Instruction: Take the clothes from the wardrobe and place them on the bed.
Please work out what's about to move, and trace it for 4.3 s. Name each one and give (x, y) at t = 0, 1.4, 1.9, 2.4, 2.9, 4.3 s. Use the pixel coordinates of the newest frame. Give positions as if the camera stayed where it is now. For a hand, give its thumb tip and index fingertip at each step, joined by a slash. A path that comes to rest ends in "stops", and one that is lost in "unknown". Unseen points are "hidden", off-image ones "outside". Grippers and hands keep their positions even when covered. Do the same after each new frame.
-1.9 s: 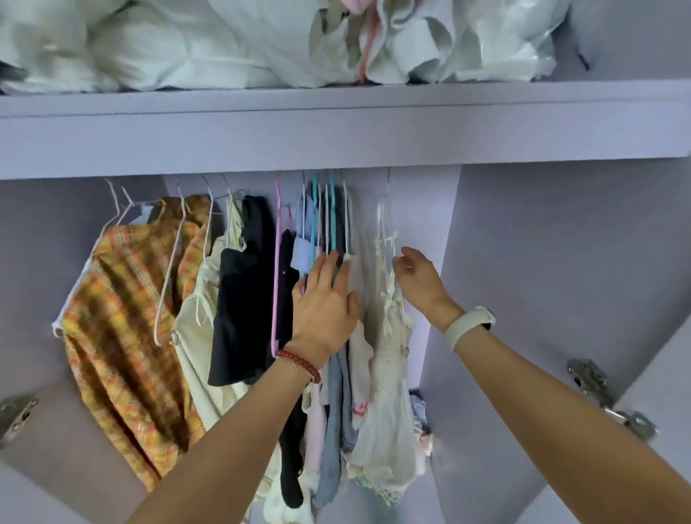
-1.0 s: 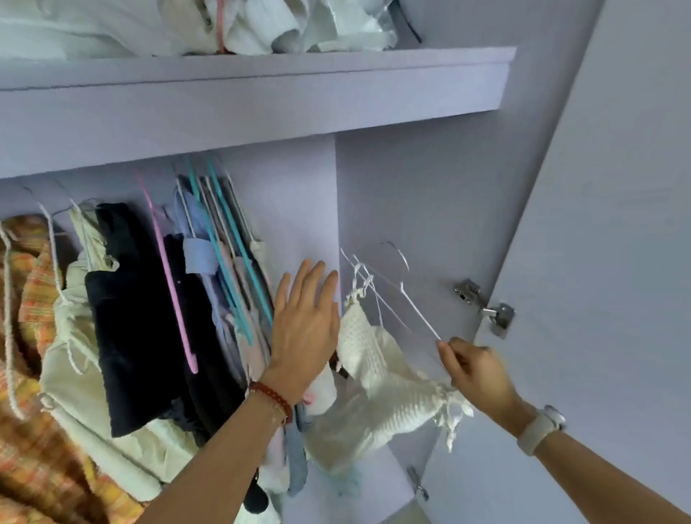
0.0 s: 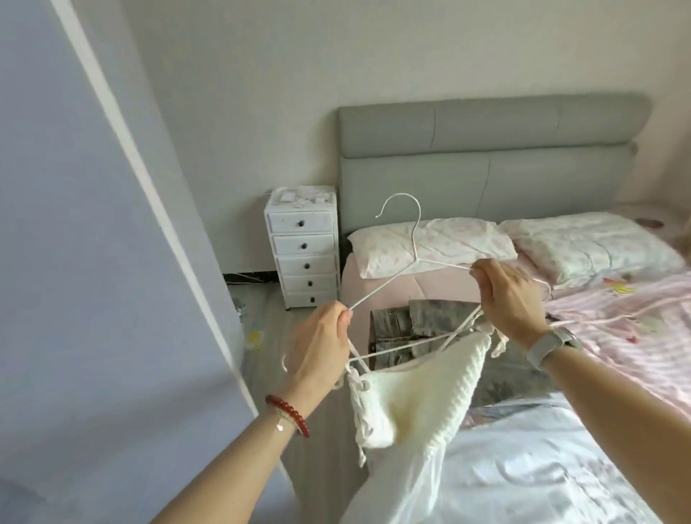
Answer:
white crochet-top dress on wire hanger: (410, 443) (427, 210) (446, 263) (442, 283) (442, 262) (442, 262)
left hand: (342, 303)/(345, 320) (463, 122)/(461, 104) (464, 271)/(461, 264) (462, 303)/(460, 296) (436, 270)/(433, 258) unknown
right hand: (473, 266)/(476, 271) (552, 127)/(543, 137) (552, 269)/(552, 264) (543, 302)/(554, 298) (482, 275)/(484, 267) outside

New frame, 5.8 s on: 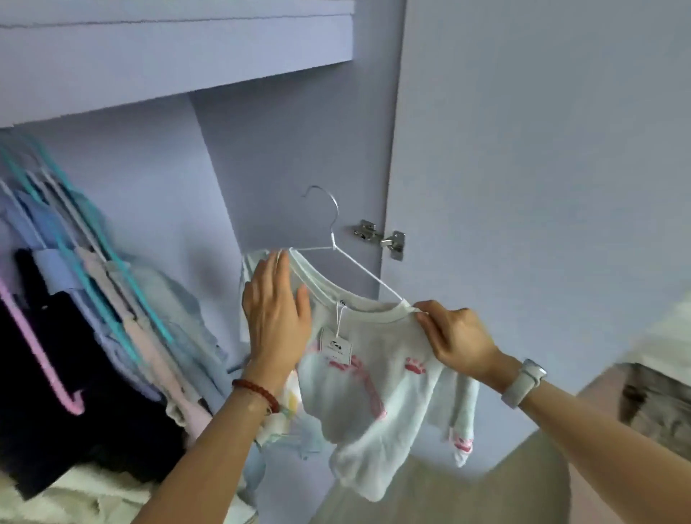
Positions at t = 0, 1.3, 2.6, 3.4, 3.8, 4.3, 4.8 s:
white T-shirt with pink paw print on hanger: (367, 384) outside outside outside stops
light blue jeans on teal hanger: (184, 335) (184, 335) (184, 335) (184, 335) (184, 335) (234, 337) (248, 304)
left hand: (299, 286)/(285, 256) outside outside (449, 391)/(444, 365) (190, 345)/(185, 319) (145, 313)/(121, 283) (145, 320)/(122, 295)

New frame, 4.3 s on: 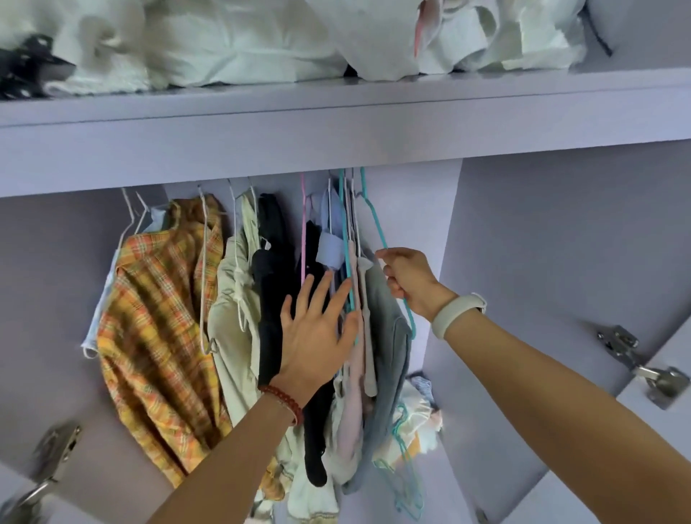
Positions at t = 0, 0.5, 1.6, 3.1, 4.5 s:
light blue jeans on teal hanger: (387, 351) (411, 329) outside hidden hidden
left hand: (354, 310)/(347, 278) (349, 313)/(342, 286) (564, 463)/(546, 436) unknown
right hand: (383, 257)/(376, 254) (445, 243)/(429, 245) outside unknown

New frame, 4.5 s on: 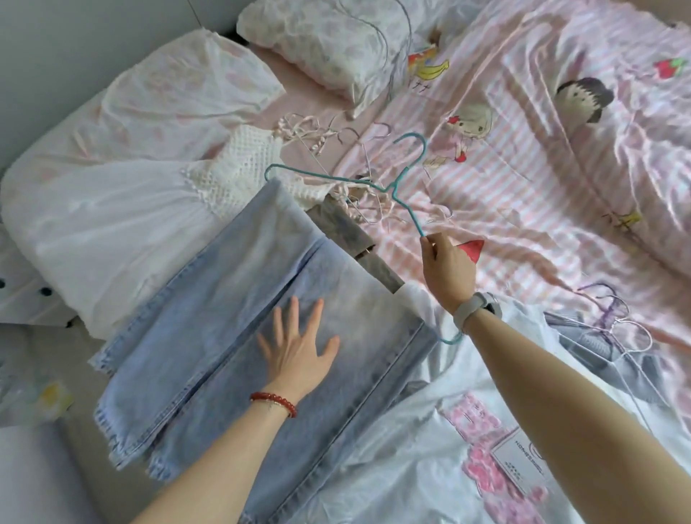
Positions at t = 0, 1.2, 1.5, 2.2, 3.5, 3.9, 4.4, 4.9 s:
left hand: (334, 334)/(316, 295) outside unknown
right hand: (426, 237)/(429, 245) outside unknown

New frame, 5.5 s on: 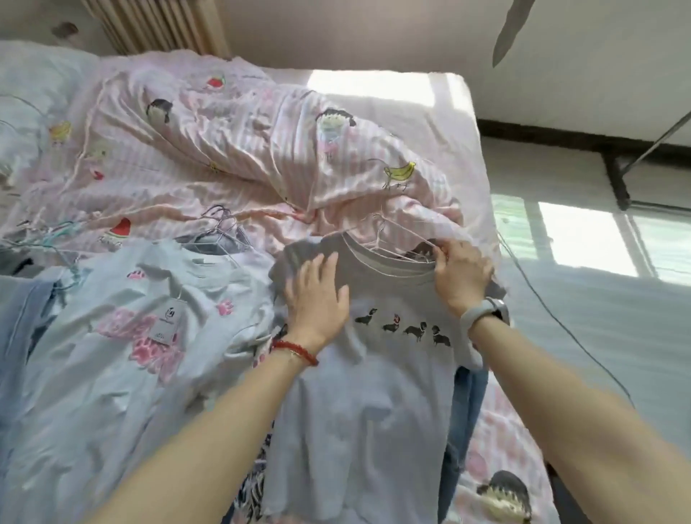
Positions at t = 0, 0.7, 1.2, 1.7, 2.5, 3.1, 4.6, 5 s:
grey T-shirt with small dog print on hanger: (373, 384) (396, 382) hidden hidden hidden hidden (367, 350) (367, 350)
left hand: (341, 282)/(330, 247) (249, 370)/(247, 341) unknown
right hand: (439, 245)/(442, 235) (311, 339)/(310, 316) outside unknown

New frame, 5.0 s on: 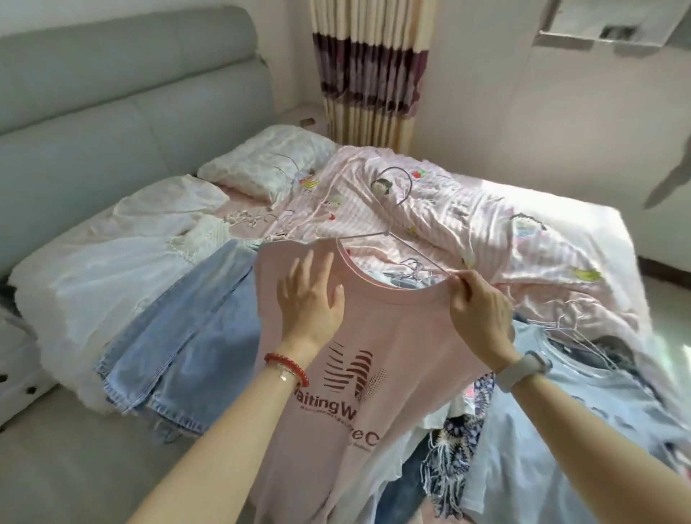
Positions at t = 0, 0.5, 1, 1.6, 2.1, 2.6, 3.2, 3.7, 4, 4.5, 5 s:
pink T-shirt with lettering on hanger: (345, 378) (393, 323) (386, 336) stops
cream smocked dress on teal hanger: hidden hidden hidden hidden hidden hidden hidden hidden hidden outside (200, 464)
left hand: (337, 282)/(327, 248) (389, 325)/(378, 302) (384, 337)/(373, 320) (214, 413)/(195, 392) unknown
right hand: (456, 277)/(451, 280) (469, 257)/(468, 261) (432, 298)/(434, 288) (293, 343)/(280, 331) unknown

